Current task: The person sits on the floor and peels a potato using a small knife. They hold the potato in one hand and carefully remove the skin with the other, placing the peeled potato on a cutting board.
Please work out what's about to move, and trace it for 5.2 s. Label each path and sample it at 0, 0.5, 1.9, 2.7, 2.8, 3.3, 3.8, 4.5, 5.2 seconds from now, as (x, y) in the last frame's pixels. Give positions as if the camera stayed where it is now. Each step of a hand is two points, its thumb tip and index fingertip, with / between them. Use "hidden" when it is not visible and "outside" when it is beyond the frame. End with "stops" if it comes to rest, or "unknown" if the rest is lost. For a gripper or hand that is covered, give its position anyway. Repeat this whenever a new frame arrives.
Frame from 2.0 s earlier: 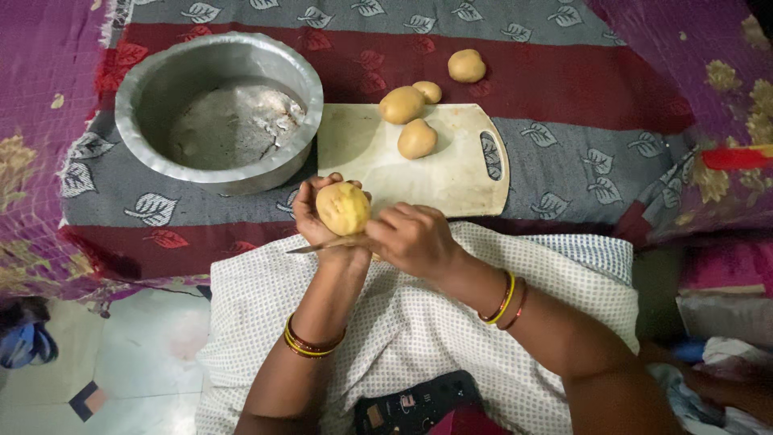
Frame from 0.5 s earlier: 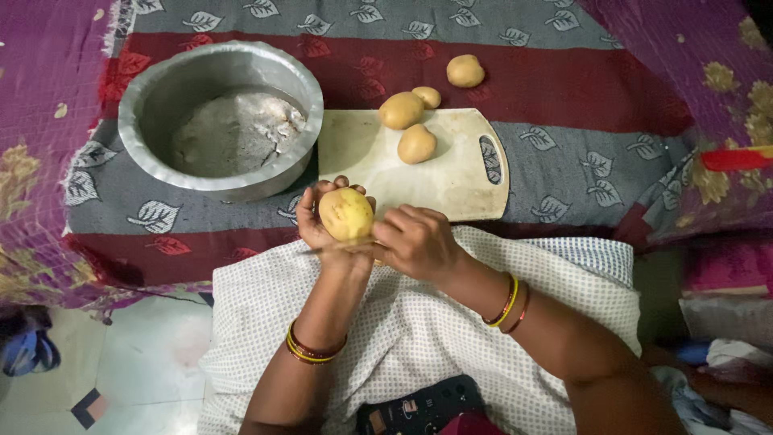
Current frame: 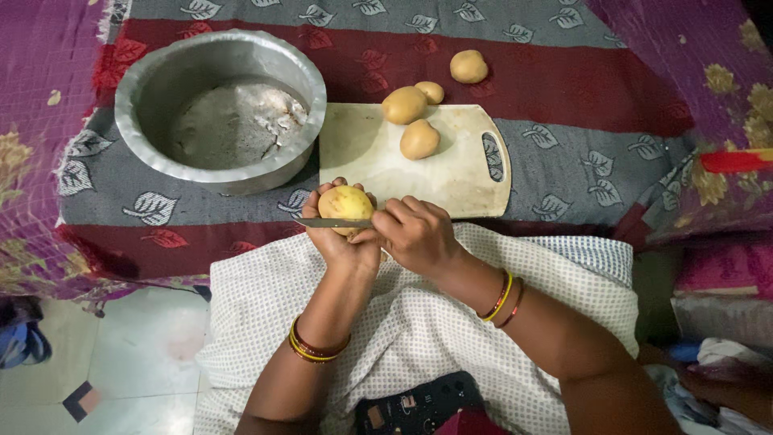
partly peeled potato: (345, 209) (322, 194) (354, 214) (359, 214) (361, 215) (359, 212) (361, 213) (361, 213) (366, 192)
small knife with blue handle: (356, 224) (372, 215) (371, 243) (370, 202) (366, 201) (370, 202) (368, 200) (372, 207) (389, 203)
left hand: (314, 195)/(330, 191) (286, 184)/(306, 176) (318, 178)/(342, 189) (329, 171)/(345, 186) (334, 171)/(349, 186) (332, 170)/(347, 185) (338, 170)/(349, 185) (338, 172)/(350, 185) (335, 169)/(355, 165)
right hand: (360, 236)/(386, 225) (376, 226)/(398, 223) (356, 256)/(388, 239) (357, 252)/(397, 214) (358, 252)/(396, 212) (359, 249)/(396, 217) (358, 250)/(396, 211) (355, 251)/(395, 213) (374, 213)/(403, 213)

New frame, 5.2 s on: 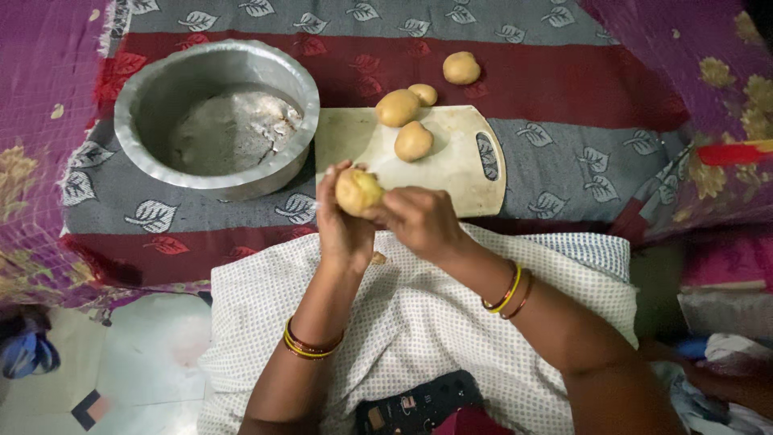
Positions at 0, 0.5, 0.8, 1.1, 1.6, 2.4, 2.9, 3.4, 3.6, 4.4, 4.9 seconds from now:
partly peeled potato: (359, 193) (365, 201) (363, 194) (375, 204) (368, 194) (367, 184) (375, 210) (366, 206) (371, 207) (358, 199) (363, 203)
small knife with blue handle: (382, 203) (382, 198) (386, 196) (379, 199) (382, 192) (394, 180) (386, 186) (384, 194) (378, 193) (364, 226) (373, 197)
left hand: (327, 171)/(347, 167) (339, 175)/(359, 176) (330, 172)/(354, 171) (353, 173)/(365, 173) (343, 165)/(364, 165) (339, 165)/(370, 159) (360, 183)/(368, 179) (348, 176)/(358, 177) (353, 179)/(363, 178) (341, 170)/(353, 172) (344, 174)/(353, 174)
right hand: (366, 214)/(395, 213) (361, 234)/(394, 213) (363, 226)/(397, 210) (368, 239)/(399, 200) (369, 227)/(398, 195) (395, 195)/(402, 187) (374, 238)/(405, 200) (370, 242)/(407, 202) (370, 243)/(402, 200) (361, 237)/(392, 217) (364, 235)/(394, 204)

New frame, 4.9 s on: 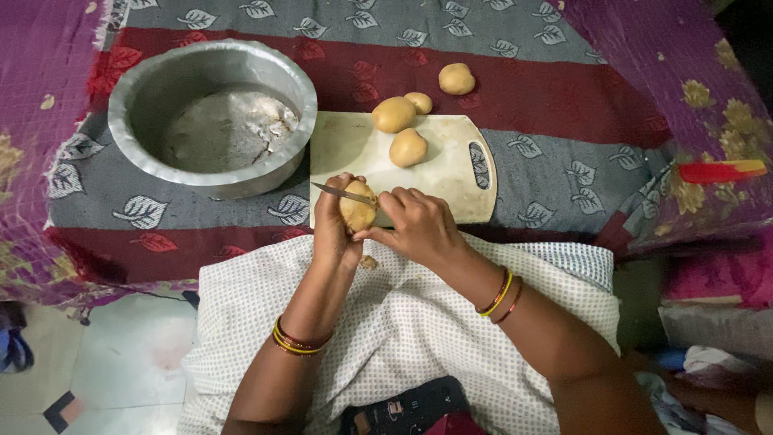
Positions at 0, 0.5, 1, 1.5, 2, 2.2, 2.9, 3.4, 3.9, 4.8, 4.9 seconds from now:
partly peeled potato: (358, 207) (358, 203) (348, 198) (354, 202) (354, 202) (350, 198) (347, 196) (337, 188) (354, 196) (359, 205) (358, 205)
small knife with blue handle: (368, 201) (369, 200) (358, 227) (364, 208) (367, 210) (356, 221) (357, 225) (382, 236) (386, 213) (380, 216) (378, 219)
left hand: (340, 176)/(349, 177) (337, 176)/(346, 177) (319, 178)/(340, 178) (330, 180)/(356, 183) (329, 181)/(355, 184) (325, 177)/(353, 180) (317, 180)/(354, 179) (304, 166)/(337, 169) (324, 171)/(355, 171) (331, 179)/(359, 182) (328, 177)/(355, 180)
right hand: (358, 238)/(388, 208) (358, 236)/(390, 202) (364, 229)/(383, 223) (357, 235)/(385, 210) (355, 235)/(384, 209) (354, 231)/(383, 220) (364, 226)/(377, 219) (386, 247)/(384, 233) (390, 219)/(401, 205) (355, 239)/(388, 219) (358, 234)/(389, 225)

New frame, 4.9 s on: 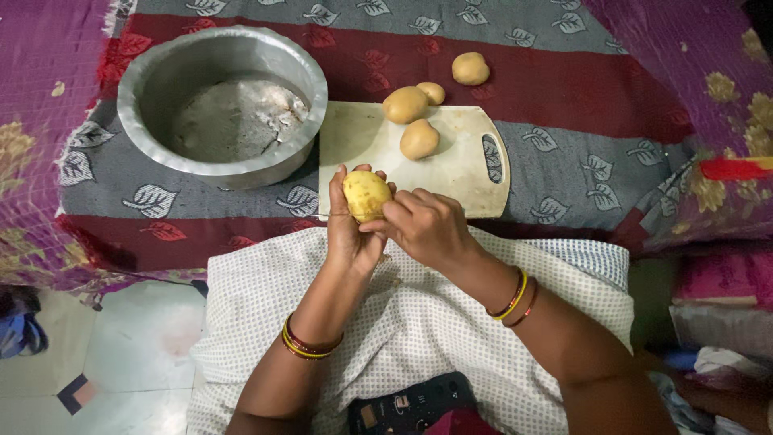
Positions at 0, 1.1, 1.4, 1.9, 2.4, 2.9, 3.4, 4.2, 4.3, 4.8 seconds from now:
partly peeled potato: (367, 198) (365, 199) (362, 198) (369, 207) (363, 206) (379, 179) (373, 196) (368, 192) stops
small knife with blue handle: (388, 213) (378, 208) (376, 215) (381, 201) (378, 236) (402, 184) (396, 178) (387, 194) (388, 194) (390, 204)
left hand: (337, 169)/(365, 172) (343, 167)/(348, 176) (339, 168)/(353, 172) (348, 175)/(366, 183) (340, 175)/(361, 183) (354, 170)/(376, 158) (339, 168)/(368, 163) (339, 169)/(359, 159) (339, 168)/(358, 160) (331, 169)/(356, 160)
right hand: (367, 228)/(398, 219) (362, 235)/(398, 207) (366, 230)/(394, 221) (367, 245)/(398, 201) (361, 239)/(398, 227) (392, 191)/(416, 193) (376, 238)/(410, 190) (371, 228)/(403, 201) (372, 227)/(403, 202) (378, 215)/(403, 206)

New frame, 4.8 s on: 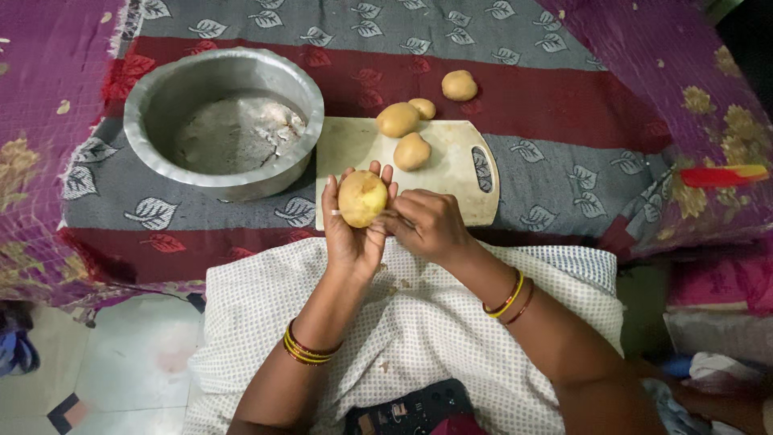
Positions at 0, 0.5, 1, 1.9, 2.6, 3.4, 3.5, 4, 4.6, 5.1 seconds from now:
partly peeled potato: (362, 198) (362, 200) (367, 209) (359, 206) (362, 210) (371, 208) (368, 209) (358, 210) (354, 208) (346, 213)
small knife with blue handle: (385, 214) (374, 231) (385, 194) (382, 210) (384, 210) (393, 198) (389, 203) (365, 242) stops
left hand: (329, 181)/(352, 173) (329, 181)/(350, 174) (341, 186)/(357, 183) (334, 185)/(348, 182) (338, 188)/(349, 186) (352, 185)/(357, 165) (340, 185)/(355, 180) (317, 192)/(340, 190) (321, 191)/(336, 189) (306, 197)/(326, 198)
right hand: (373, 225)/(398, 216) (378, 227)/(400, 226) (367, 244)/(397, 203) (359, 242)/(396, 220) (363, 246)/(400, 215) (379, 234)/(405, 204) (371, 246)/(400, 203) (364, 241)/(390, 228) (359, 240)/(389, 229) (362, 243)/(386, 234)

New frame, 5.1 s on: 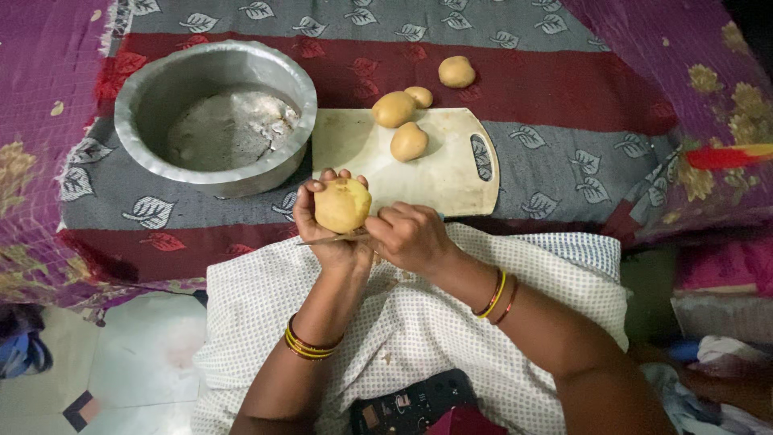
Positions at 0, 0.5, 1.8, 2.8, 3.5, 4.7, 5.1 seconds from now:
partly peeled potato: (342, 205) (343, 205) (329, 193) (350, 206) (335, 203) (342, 208) (349, 212)
small knife with blue handle: (358, 233) (359, 220) (389, 199) (381, 225) (376, 222) (369, 230) (370, 202)
left hand: (301, 191)/(321, 192) (304, 190)/(321, 191) (299, 173)/(321, 162) (324, 187)/(329, 165) (292, 183)/(315, 179) (299, 188)/(317, 190) (289, 182)/(329, 191)
right hand: (359, 236)/(384, 226) (355, 234)/(379, 222) (383, 211)/(396, 206) (360, 230)/(393, 222) (377, 214)/(389, 212) (348, 245)/(382, 227) (355, 245)/(392, 214)

